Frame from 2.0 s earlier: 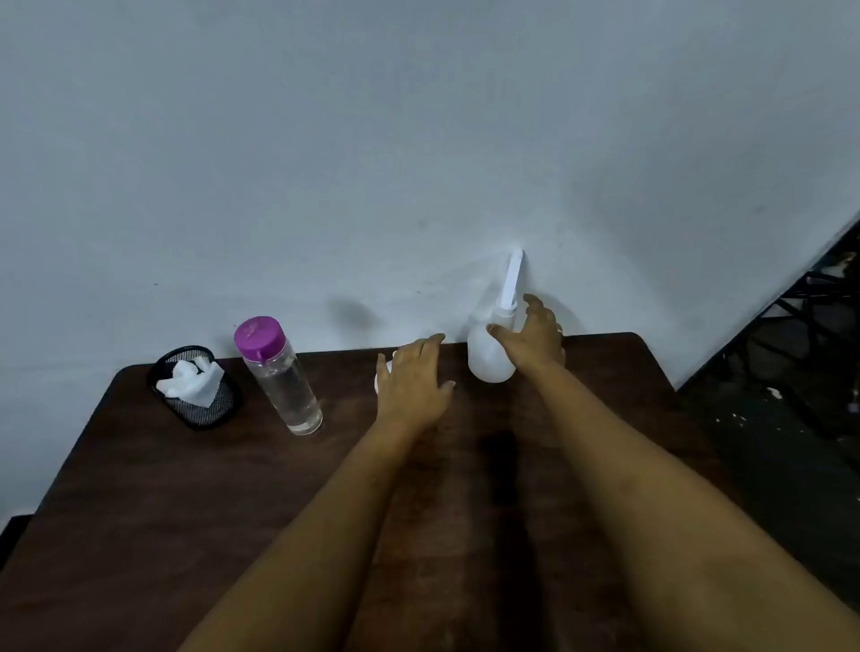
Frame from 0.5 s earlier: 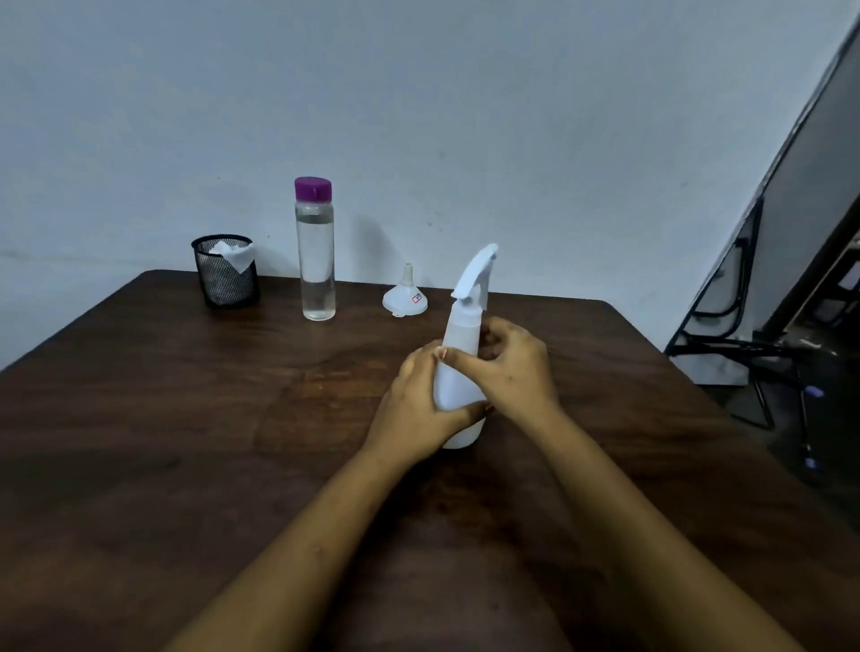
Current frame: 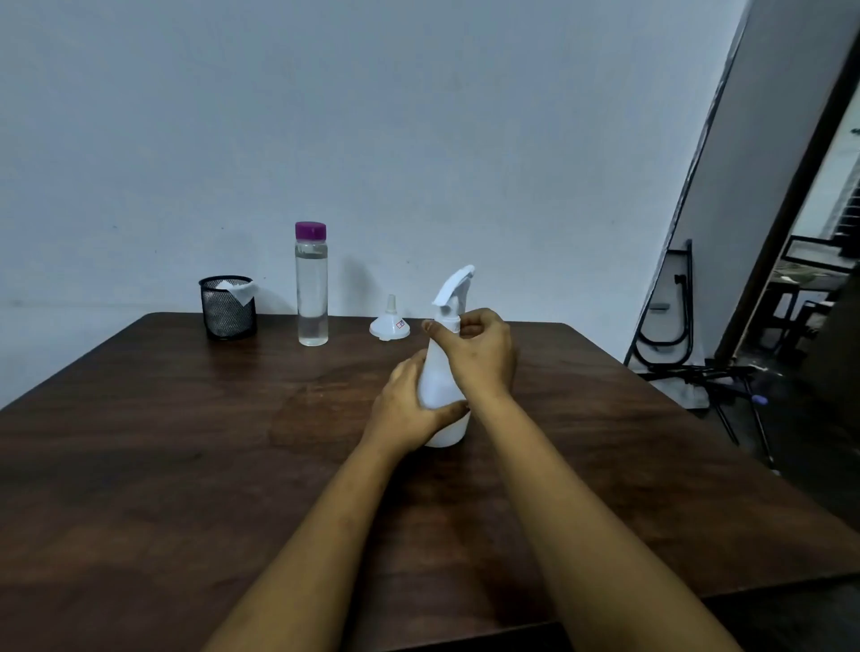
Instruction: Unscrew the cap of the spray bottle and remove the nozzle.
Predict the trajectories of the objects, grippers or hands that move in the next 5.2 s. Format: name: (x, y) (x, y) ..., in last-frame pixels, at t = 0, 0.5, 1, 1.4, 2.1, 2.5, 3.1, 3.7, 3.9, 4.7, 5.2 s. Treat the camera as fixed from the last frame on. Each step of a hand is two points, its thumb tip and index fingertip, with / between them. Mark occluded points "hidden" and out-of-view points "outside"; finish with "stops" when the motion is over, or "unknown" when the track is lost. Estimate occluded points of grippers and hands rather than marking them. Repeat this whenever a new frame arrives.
white translucent spray bottle: (442, 390) (440, 387) (439, 386) (439, 385) (434, 384) (433, 383) (432, 380) (428, 376) (398, 365) (341, 378) (348, 374)
white trigger nozzle with tube: (454, 292) (452, 291) (449, 288) (450, 288) (447, 287) (443, 285) (430, 279) (462, 177) (478, 83) (430, 384) (431, 408)
left hand: (474, 401)/(439, 345) (462, 399)/(439, 346) (462, 398)/(440, 346) (461, 398)/(437, 344) (462, 401)/(443, 342) (460, 399)/(439, 340) (460, 394)/(431, 342) (448, 385)/(410, 335) (418, 381)/(385, 325) (361, 385)/(324, 340) (366, 384)/(329, 336)
right hand: (425, 319)/(452, 324) (449, 321)/(431, 320) (437, 315)/(440, 316) (429, 314)/(450, 308) (446, 314)/(453, 301) (448, 315)/(453, 300) (429, 307)/(448, 285) (435, 210)/(449, 193) (449, 124)/(459, 109) (446, 373)/(429, 370) (464, 403)/(437, 389)

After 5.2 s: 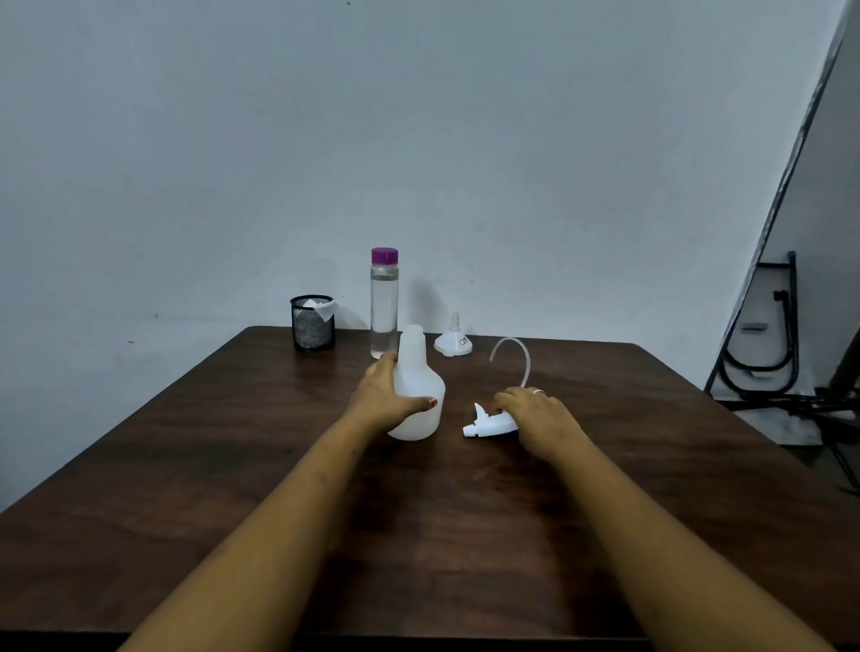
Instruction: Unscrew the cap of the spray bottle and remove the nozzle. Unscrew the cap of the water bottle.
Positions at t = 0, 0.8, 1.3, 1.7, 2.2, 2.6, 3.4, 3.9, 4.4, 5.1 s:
white translucent spray bottle: (415, 387) (427, 388) (454, 388) stops
white trigger nozzle with tube: (492, 423) (516, 425) stops
clear water bottle: (384, 311) (384, 311) (384, 311) (384, 311) (384, 309) (353, 322) (256, 392) (267, 460) (255, 393) (256, 394)
purple bottle cap: (384, 255) (384, 255) (384, 255) (384, 255) (387, 256) (353, 262) (251, 300) (252, 302) (242, 298) (245, 299)
left hand: (432, 397)/(399, 352) (414, 430)/(403, 379) (370, 386)/(367, 358) (310, 340)/(309, 319) (320, 337)/(319, 321) (299, 329)/(296, 316) (278, 295)/(257, 289) (285, 289)/(225, 297) (275, 291)/(220, 263) (239, 305)/(200, 262)
right hand: (524, 421)/(498, 406) (405, 396)/(438, 361) (417, 336)/(487, 290) (359, 326)/(388, 300) (366, 310)/(400, 295) (335, 324)/(361, 309) (241, 413)/(257, 371) (262, 391)/(272, 365) (229, 407)/(277, 374) (231, 407)/(278, 365)

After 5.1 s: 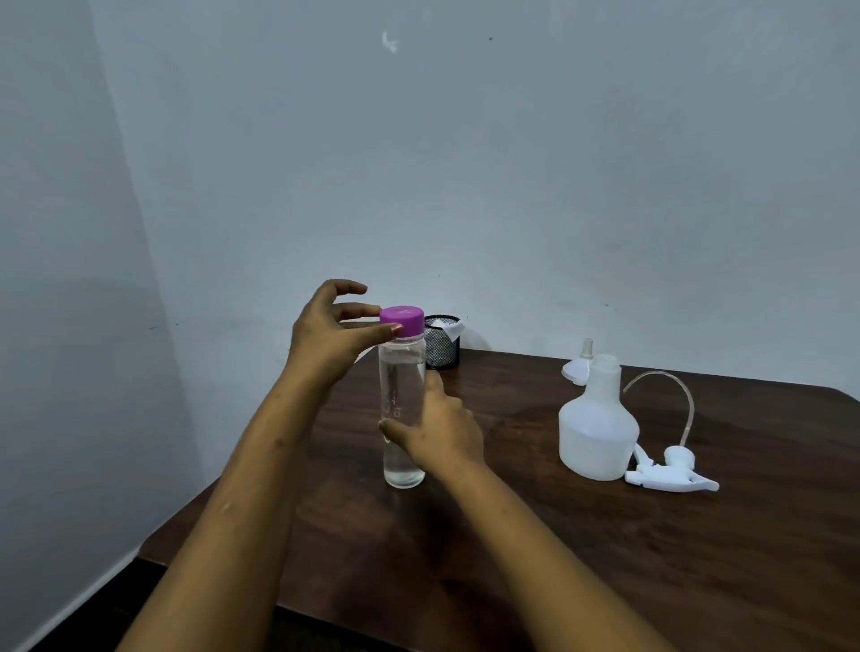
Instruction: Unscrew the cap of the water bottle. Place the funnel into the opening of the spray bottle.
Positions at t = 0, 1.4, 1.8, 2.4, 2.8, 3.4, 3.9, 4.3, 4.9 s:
clear water bottle: (403, 409) (403, 400) (406, 397) (418, 379) stops
purple bottle cap: (402, 320) hidden hidden hidden (362, 472) (359, 456) stops
white plastic funnel: (579, 368) (579, 368) (579, 368) (579, 368) (579, 368) (579, 368) (579, 368) (582, 364) (620, 330)
left hand: (396, 325)/(366, 287) (396, 503)/(334, 430) (399, 497)/(343, 445) (416, 463)/(357, 452) (405, 467)/(356, 462) (481, 478)/(443, 483) (542, 382)/(543, 372) (540, 386)/(542, 383) (535, 389)/(559, 376)
right hand: (382, 419)/(421, 382) (380, 422)/(421, 394) (382, 419)/(418, 388) (397, 402)/(424, 376) (398, 403)/(425, 373) (489, 354)/(483, 345) (639, 362)/(628, 361) (573, 368)/(574, 351) (618, 302)/(623, 310)

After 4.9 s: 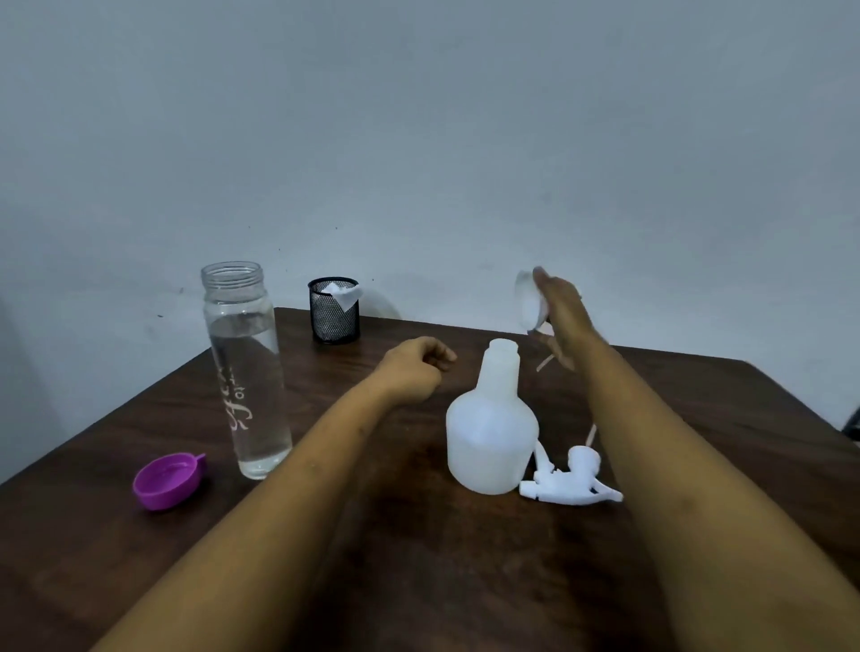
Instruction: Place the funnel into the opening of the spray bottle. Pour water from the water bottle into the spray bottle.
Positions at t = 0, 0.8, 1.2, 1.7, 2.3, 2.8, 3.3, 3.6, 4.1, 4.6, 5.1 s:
white translucent spray bottle: (493, 425) (439, 432) (424, 430) (424, 433) (407, 438) (411, 435) (347, 633) (347, 633) (421, 440) (422, 430) (416, 432)
clear water bottle: (249, 372) (249, 372) (249, 372) (249, 372) (249, 372) (260, 376) (318, 306) (495, 393) (546, 340) (569, 338) (580, 318)
white plastic funnel: (532, 304) (487, 275) (420, 314) (418, 316) (398, 317) stops
left hand: (427, 377)/(456, 361) (447, 394)/(425, 364) (435, 393)/(414, 366) (435, 396)/(416, 368) (241, 345)/(193, 282) (301, 380)/(255, 346) (385, 322)/(333, 229) (515, 441)/(502, 304) (459, 401)/(400, 353) (443, 405)/(406, 360) (440, 408)/(405, 355)
right hand: (531, 269)/(540, 278) (520, 250)/(469, 295) (452, 285)/(433, 328) (482, 248)/(422, 300) (382, 371)/(418, 333) (380, 379)/(443, 337) (278, 264)/(359, 213) (425, 352)/(470, 303) (518, 349)/(540, 299) (545, 341)/(553, 274) (552, 324)/(553, 249)

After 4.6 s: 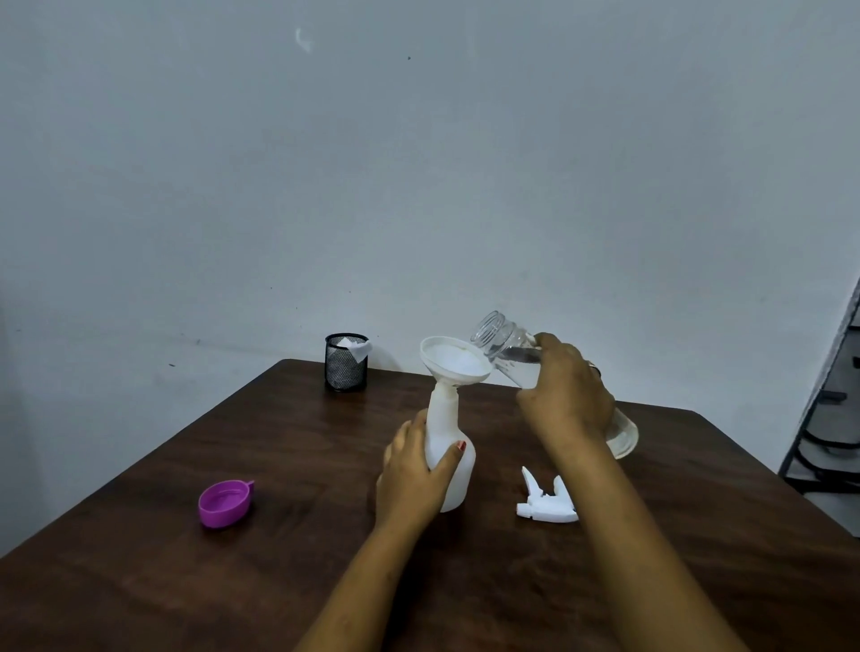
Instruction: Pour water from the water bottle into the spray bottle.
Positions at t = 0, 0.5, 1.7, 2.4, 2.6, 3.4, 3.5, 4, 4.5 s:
clear water bottle: (552, 383) (559, 368) (567, 365) (568, 362) stops
left hand: (456, 438)/(423, 402) (454, 439)/(424, 398) (453, 441)/(423, 398) (472, 408)/(406, 341) (486, 395)/(412, 315) (472, 411)/(419, 348) (470, 417)/(448, 380) stops
right hand: (534, 385)/(538, 337) (539, 372)/(538, 319) (549, 373)/(538, 320) (548, 372)/(538, 316) stops

